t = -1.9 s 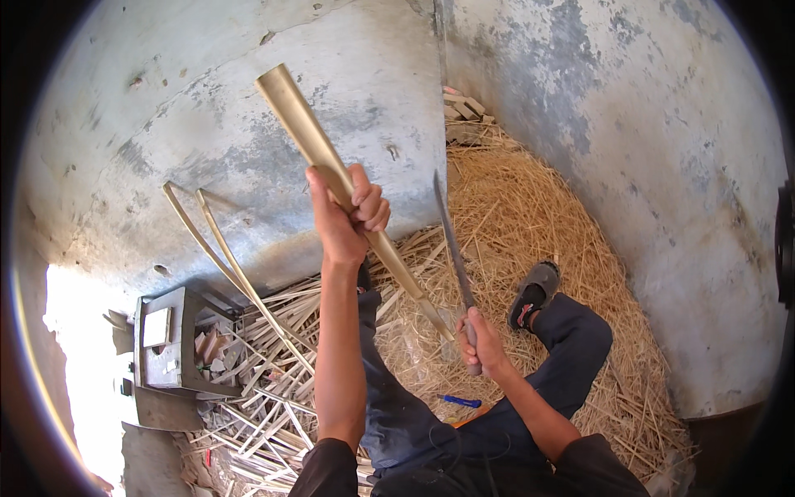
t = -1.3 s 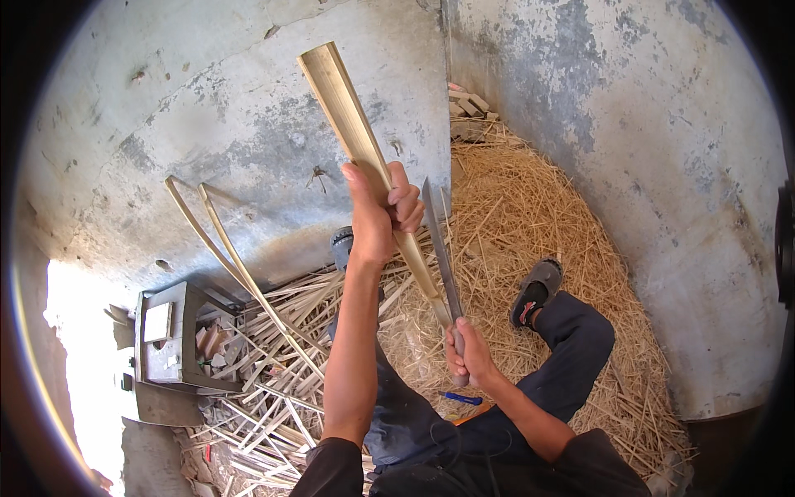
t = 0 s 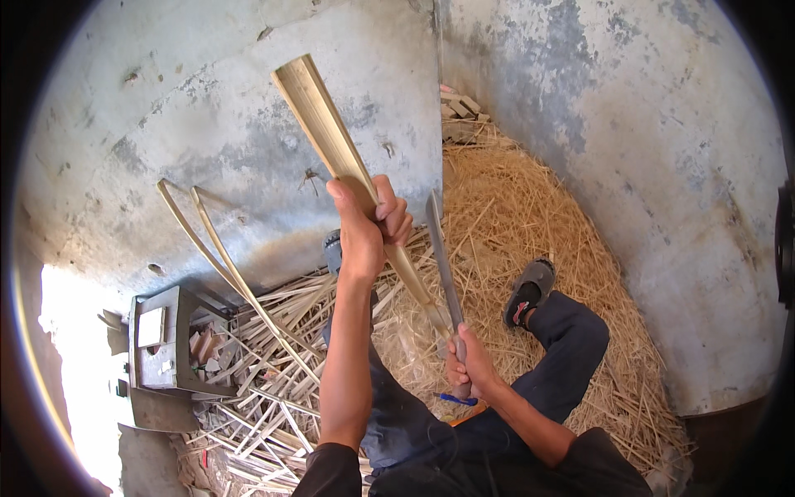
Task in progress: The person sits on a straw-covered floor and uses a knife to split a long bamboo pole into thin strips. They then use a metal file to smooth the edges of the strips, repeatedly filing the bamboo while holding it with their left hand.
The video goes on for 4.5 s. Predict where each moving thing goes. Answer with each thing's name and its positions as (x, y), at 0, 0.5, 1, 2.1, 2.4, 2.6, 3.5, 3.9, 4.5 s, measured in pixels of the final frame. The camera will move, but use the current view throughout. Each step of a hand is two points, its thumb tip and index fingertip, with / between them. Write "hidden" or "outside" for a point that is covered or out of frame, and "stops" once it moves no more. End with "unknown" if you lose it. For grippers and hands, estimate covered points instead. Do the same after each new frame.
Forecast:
wide split bamboo strip: (378, 221) (380, 217) (384, 219) (386, 222) (382, 222) (385, 220) (390, 227) (338, 264) (335, 266)
long machete knife: (448, 286) (475, 277) (492, 252) (441, 295) (439, 289) (437, 287) (441, 297) (425, 303) (428, 307)
left hand: (319, 179)/(378, 215) (323, 179)/(379, 217) (331, 179)/(384, 216) (334, 182)/(385, 218) (328, 179)/(378, 215) (331, 179)/(381, 215) (329, 192)/(385, 226) (275, 254)/(335, 261) (361, 295)/(373, 258)
right hand: (464, 325)/(453, 350) (481, 321)/(464, 346) (483, 314)/(467, 338) (452, 326)/(448, 348) (452, 321)/(448, 346) (450, 318)/(448, 342) (446, 329)/(447, 347) (441, 344)/(445, 359) (436, 360)/(446, 364)

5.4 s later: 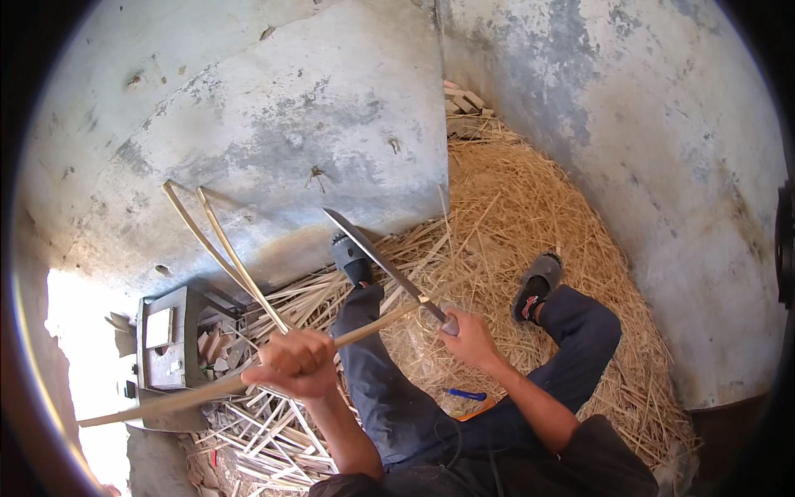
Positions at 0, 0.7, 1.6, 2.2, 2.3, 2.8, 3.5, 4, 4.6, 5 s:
wide split bamboo strip: (298, 357) (326, 357) (307, 355) (304, 359) (303, 357) (274, 357) (349, 245) (398, 206) (461, 182) (456, 184)
long machete knife: (391, 270) (383, 265) (344, 288) (401, 237) (361, 278) (499, 275) (451, 277) (460, 275) (501, 270) (486, 278)
left hand: (239, 377)/(290, 371) (233, 434)/(283, 405) (197, 435)/(248, 415) (186, 456)/(230, 429) (192, 450)/(235, 424) (147, 452)/(183, 446) (326, 226)/(356, 257) (402, 205)/(419, 238) (475, 188)/(472, 224) (468, 187)/(480, 212)
right hand: (443, 331)/(445, 313) (423, 333)/(424, 323) (416, 326)/(414, 315) (437, 305)/(442, 304) (428, 320)/(427, 309) (494, 301)/(495, 306) (467, 315)/(459, 338) (476, 310)/(460, 337) (509, 303)/(491, 325) (496, 308)/(481, 332)

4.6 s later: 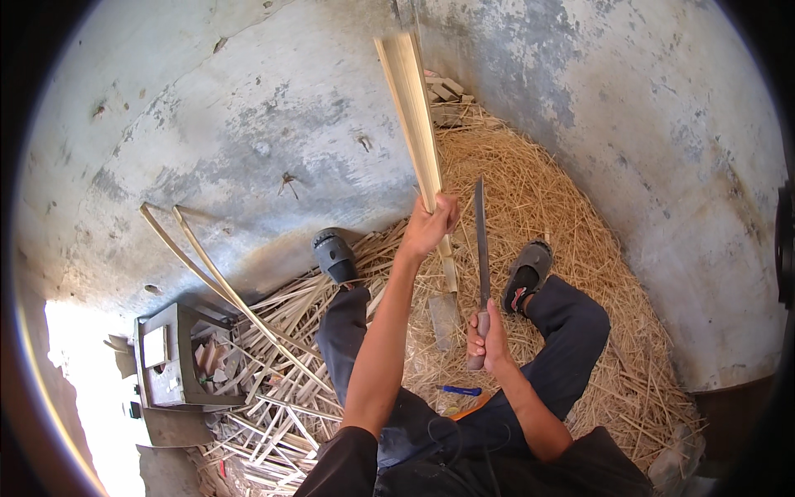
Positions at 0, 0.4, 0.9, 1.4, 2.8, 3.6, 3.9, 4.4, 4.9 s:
wide split bamboo strip: (429, 180) (422, 182) (420, 181) (405, 182) (380, 184) (379, 190) stops
long machete knife: (482, 267) (468, 275) (456, 266) (458, 271) (448, 271) (458, 253) (461, 235) (465, 223) (473, 221)
left hand: (443, 186)/(444, 223) (434, 186)/(452, 210) (414, 161)/(437, 202) (399, 170)/(425, 207) (374, 164)/(389, 198) (359, 176)/(390, 208) (368, 179)/(400, 211) stops
right hand: (493, 300)/(475, 324) (480, 306)/(465, 332) (470, 293)/(456, 319) (471, 293)/(458, 320) (458, 288)/(446, 315) (466, 284)/(452, 310) (468, 275)/(450, 303) (471, 271)/(453, 298) (472, 272)/(459, 301)

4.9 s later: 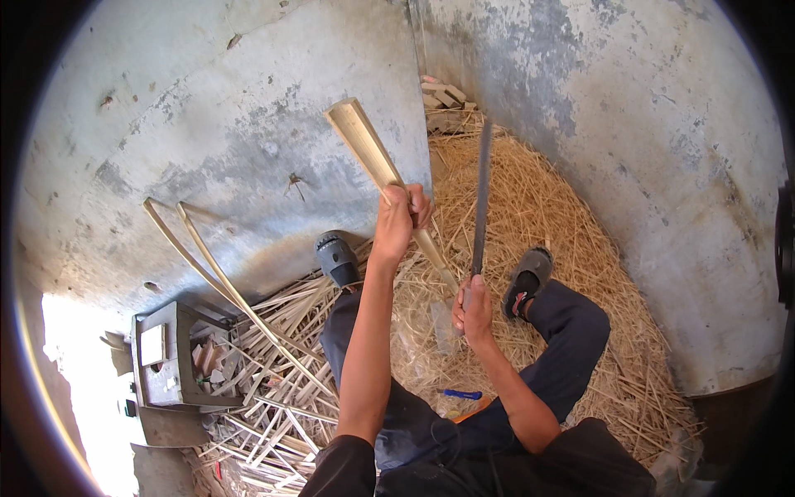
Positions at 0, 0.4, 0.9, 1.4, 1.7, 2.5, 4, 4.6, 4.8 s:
wide split bamboo strip: (396, 195) (420, 191) (422, 196) (423, 197) (416, 204) (411, 211) (356, 307) (378, 335) (396, 305)
long machete knife: (479, 226) (457, 266) (459, 277) (456, 259) (454, 276) (456, 280) (430, 286) (392, 264) (365, 283)
left hand: (383, 180)/(410, 212) (414, 174)/(431, 211) (417, 182)/(435, 216) (418, 187)/(435, 220) (418, 194)/(437, 224) (404, 207)/(429, 231) (406, 298)/(398, 288) (362, 384)/(344, 387) (376, 380)/(359, 383)
right hand: (478, 275)/(464, 304) (463, 296)/(460, 321) (465, 303)/(471, 320) (450, 297)/(454, 309) (458, 314)/(460, 316) (452, 316)/(454, 320) (447, 329)/(452, 329) (449, 301)/(449, 289) (445, 284)/(438, 276)

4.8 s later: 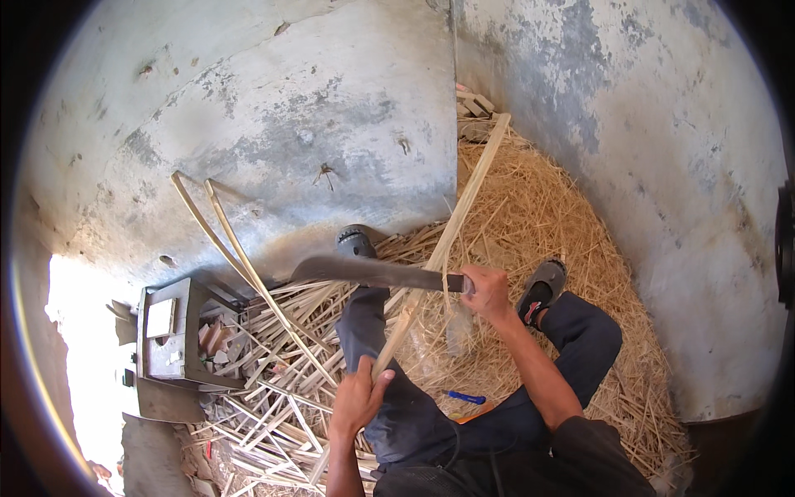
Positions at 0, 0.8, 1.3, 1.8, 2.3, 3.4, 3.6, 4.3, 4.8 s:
wide split bamboo strip: (416, 298) (435, 273) (445, 279) (443, 277) (446, 282) (454, 289) (461, 295) (462, 290) (448, 296)
long machete knife: (388, 275) (424, 218) (404, 259) (422, 225) (470, 195) (426, 267) (467, 203) (447, 234) (558, 142)
left hand: (389, 370)/(372, 371) (403, 367)/(391, 373) (418, 360)/(404, 365) (411, 370)/(400, 376) (397, 394)/(386, 400) (414, 387)/(405, 393) (412, 398)/(402, 403) (417, 391)/(408, 397) (391, 410)/(387, 419)
right hand: (465, 283)/(459, 273) (492, 256)/(493, 248) (498, 247)/(492, 238) (493, 262)/(495, 246) (511, 245)/(513, 236) (509, 262)/(499, 246) (542, 229)/(536, 215) (529, 242)/(524, 231) (582, 189)/(586, 192)

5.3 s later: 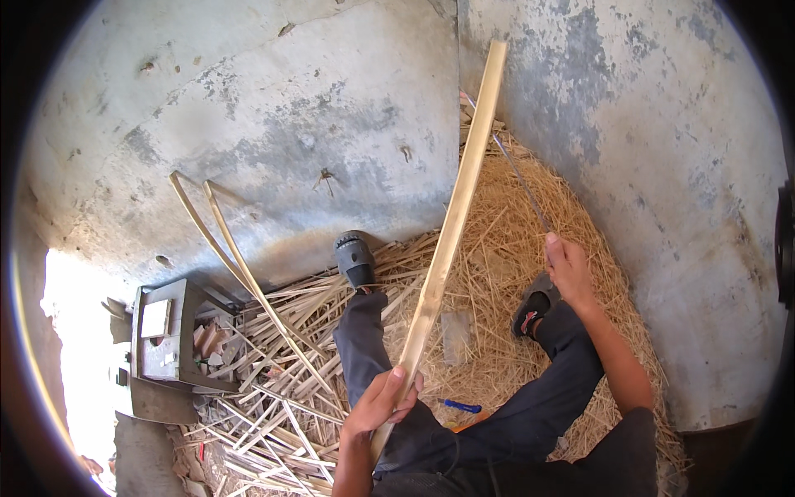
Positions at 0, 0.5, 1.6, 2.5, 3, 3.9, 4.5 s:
wide split bamboo strip: (441, 267) (451, 260) (467, 269) (465, 292) (460, 310) (435, 329) (424, 276)
long machete knife: (524, 186) (553, 217) (423, 239) (421, 271) (433, 272) (555, 130) (534, 206)
left hand: (398, 365)/(420, 388) (404, 364)/(423, 388) (426, 374)/(424, 381) (418, 387)/(421, 408) (411, 402)/(413, 421) (359, 444)/(362, 452) (390, 380)/(399, 393)
right hand: (550, 235)/(552, 263) (559, 246)/(558, 261) (497, 283)/(519, 271) (502, 285)/(521, 267) (503, 288)/(517, 263) (582, 180)/(586, 192) (556, 239)/(547, 271)

